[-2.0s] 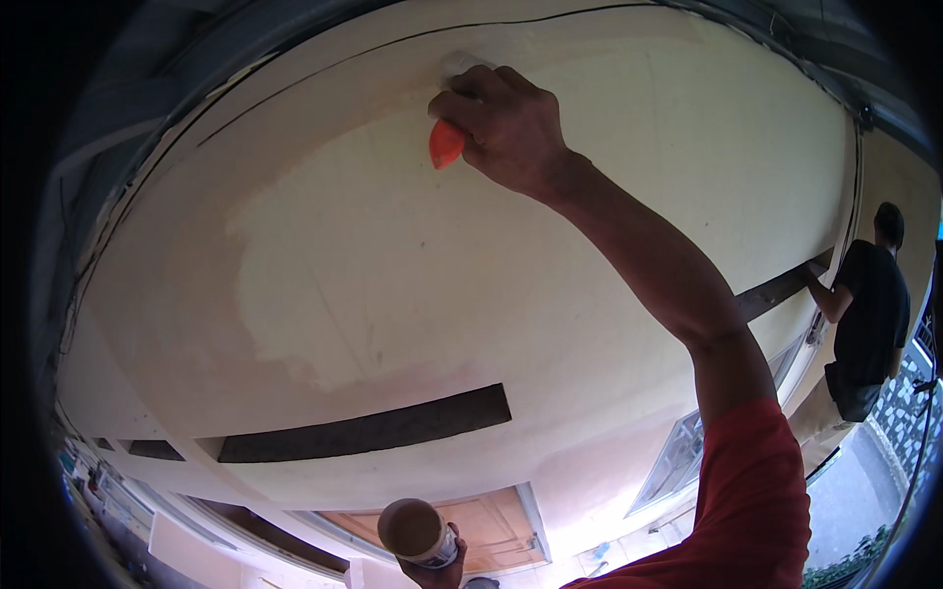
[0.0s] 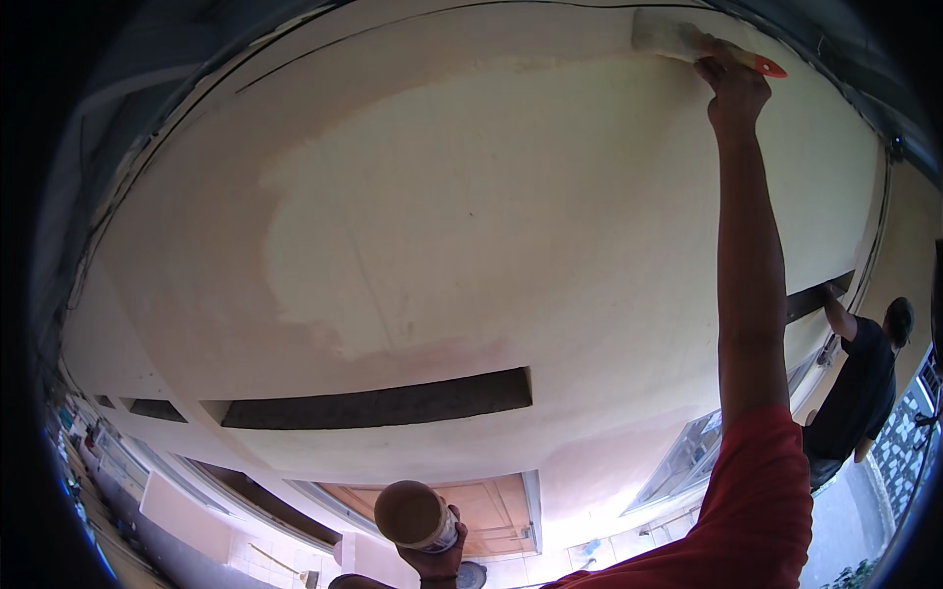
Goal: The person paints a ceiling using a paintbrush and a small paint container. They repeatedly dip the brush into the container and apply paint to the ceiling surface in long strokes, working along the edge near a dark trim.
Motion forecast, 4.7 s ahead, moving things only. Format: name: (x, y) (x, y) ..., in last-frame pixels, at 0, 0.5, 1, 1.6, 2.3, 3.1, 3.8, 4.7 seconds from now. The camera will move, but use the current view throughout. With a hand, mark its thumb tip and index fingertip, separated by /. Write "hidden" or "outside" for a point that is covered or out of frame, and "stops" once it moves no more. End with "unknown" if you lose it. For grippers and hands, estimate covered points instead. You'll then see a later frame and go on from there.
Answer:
paintbrush with red-tipped handle: (704, 46) (662, 36) (357, 104) (720, 56) (434, 10) (657, 52) (715, 59) (793, 86)
right hand: (707, 56)/(707, 42) (655, 33)/(658, 23) (366, 92)/(364, 86) (700, 40)/(707, 37) (411, 13)/(417, 7) (661, 46)/(663, 41) (705, 56)/(710, 51) (800, 81)/(800, 78)

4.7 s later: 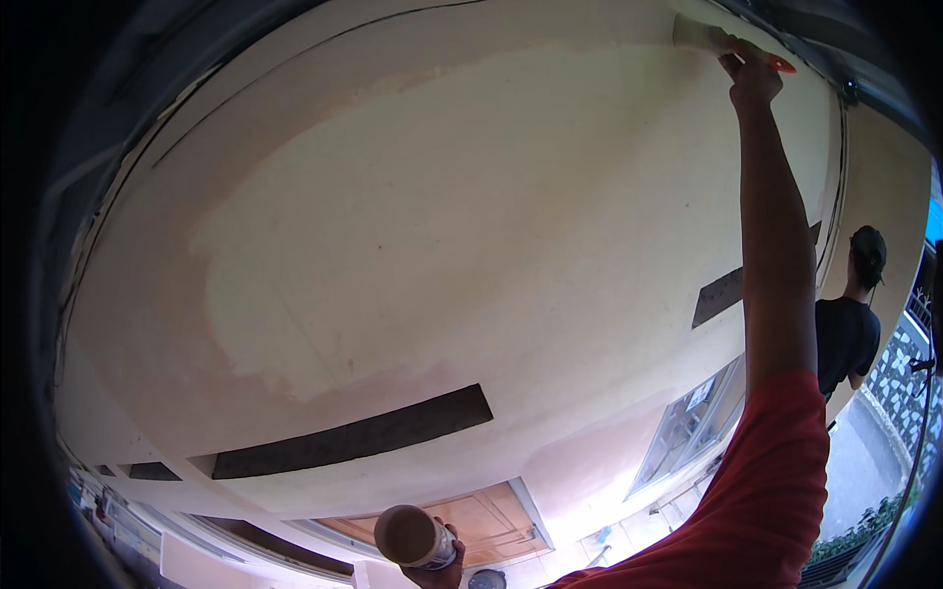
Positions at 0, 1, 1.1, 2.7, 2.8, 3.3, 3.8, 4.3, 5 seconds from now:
paintbrush with red-tipped handle: (728, 46) (687, 64) (693, 65) (464, 458) (459, 473) (463, 527) (448, 533) (443, 533) (422, 530)
small round paint container: (413, 537) (415, 540) (414, 540) (427, 568) (427, 569) (437, 585) (434, 585) (433, 580) (460, 569)
left hand: (395, 546)/(419, 517) (400, 548)/(423, 518) (400, 547)/(422, 517) (406, 565)/(428, 529) (412, 565)/(432, 529) (433, 564)/(448, 538) (427, 568)/(432, 544) (412, 557)/(434, 534) (418, 576)/(428, 554)
right hand: (734, 39)/(734, 36) (698, 66)/(698, 59) (704, 66)/(705, 59) (475, 468)/(465, 470) (476, 489)/(460, 490) (489, 543)/(473, 534) (481, 505)/(467, 498) (436, 447)/(423, 392) (448, 437)/(435, 395)

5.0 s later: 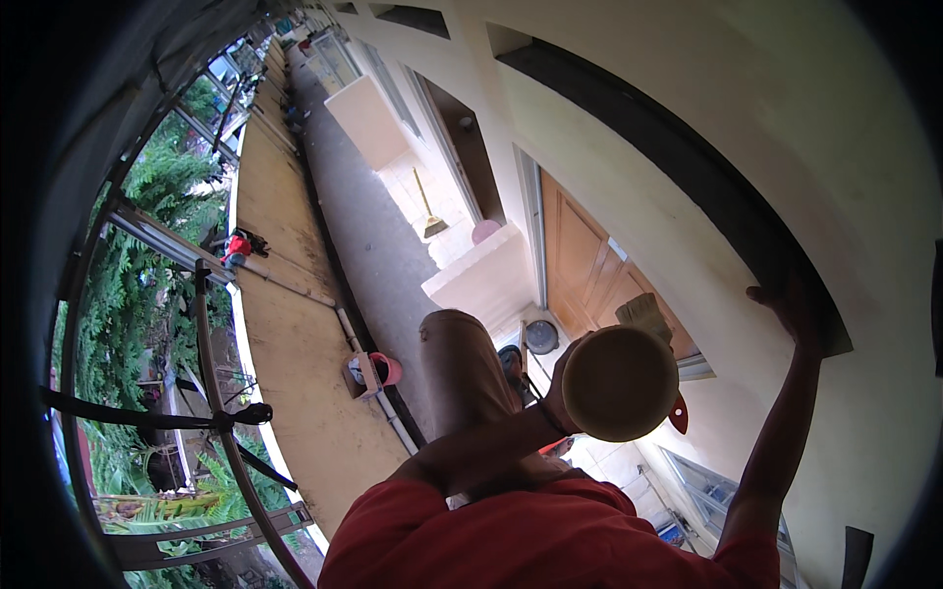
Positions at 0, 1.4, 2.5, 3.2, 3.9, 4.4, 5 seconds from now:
paintbrush with red-tipped handle: (648, 321) (593, 323) (607, 321) (621, 324) (624, 334) (628, 328) (635, 330)
small round paint container: (619, 383) (636, 368) (630, 371) (641, 370) (656, 370) (667, 366) (670, 371)
left hand: (586, 339)/(622, 339) (574, 338)/(620, 343) (580, 346)/(621, 347) (590, 346)/(634, 344) (605, 347)/(648, 341) (614, 340)/(653, 337) (615, 346)/(656, 343)
right hand: (753, 298)/(783, 260) (768, 269)/(786, 243) (758, 292)/(782, 271) (756, 287)/(781, 263) (760, 288)/(787, 249) stops

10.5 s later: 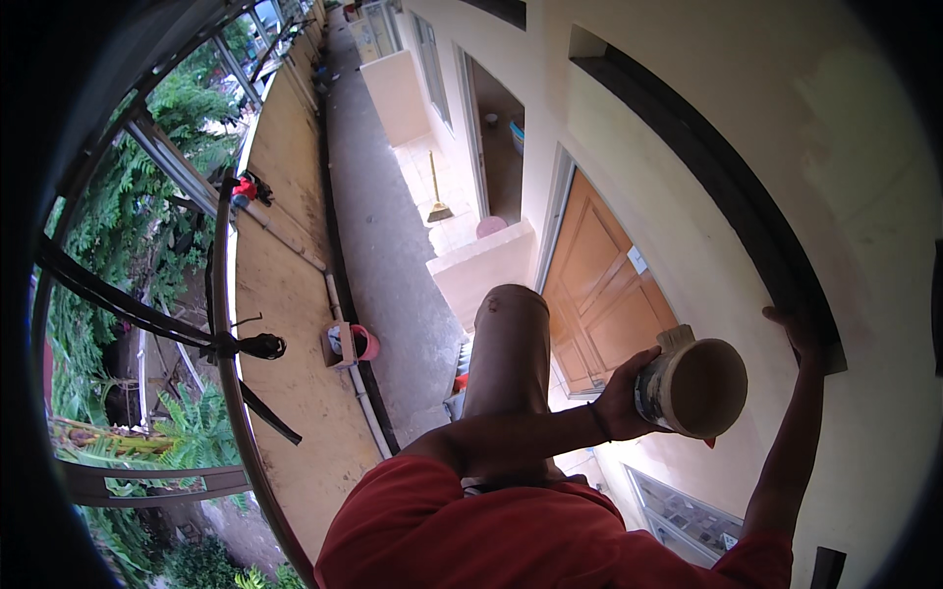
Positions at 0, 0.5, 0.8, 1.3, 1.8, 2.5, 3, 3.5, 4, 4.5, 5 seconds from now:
paintbrush with red-tipped handle: (676, 339) (675, 331) (675, 328) (701, 418) (698, 410) (751, 405) (798, 426) (762, 421) (748, 414) (763, 415) (758, 422)
small round paint container: (694, 387) (693, 381) (689, 378) (663, 377) (662, 369) (648, 378) (668, 374) (685, 388) stops
left hand: (653, 344)/(692, 361) (647, 338)/(689, 353) (649, 339)/(688, 352) (636, 337)/(676, 349) (676, 402)/(688, 367) (658, 383)/(675, 361) (652, 350)/(678, 357) (647, 333)/(688, 348) unknown
right hand: (770, 314)/(793, 288) (773, 313)/(795, 284) (784, 313)/(806, 289) (697, 428)/(702, 425) (682, 424)/(699, 391) (782, 446)/(760, 416) (807, 451)/(812, 441) (749, 427)/(777, 416) (727, 408)/(746, 402) (743, 408)/(764, 401) (752, 432)/(773, 419)

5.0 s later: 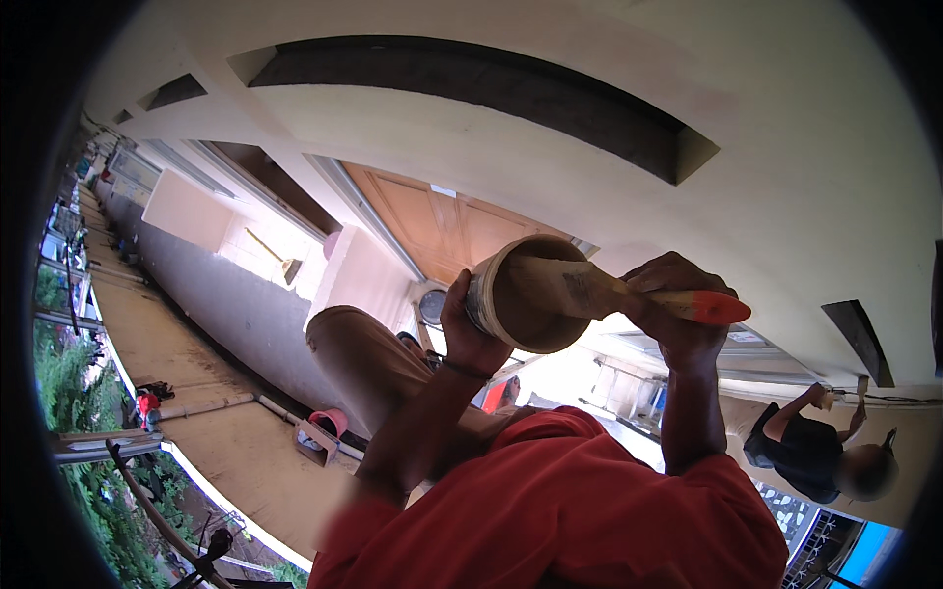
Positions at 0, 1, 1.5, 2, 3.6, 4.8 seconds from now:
paintbrush with red-tipped handle: (619, 296) (626, 300) (639, 307) (626, 279) hidden hidden
small round paint container: (529, 294) (530, 287) (519, 285) (516, 285) (464, 267) (491, 265)
left hand: (458, 271)/(503, 255) (463, 267)/(511, 249) (464, 269)/(509, 251) (503, 286)/(505, 253) (442, 255)/(500, 239) (536, 297)/(496, 220)
right hand: (621, 308)/(635, 282) (634, 322)/(646, 296) (621, 330)/(652, 292) (649, 275)/(651, 263) unknown

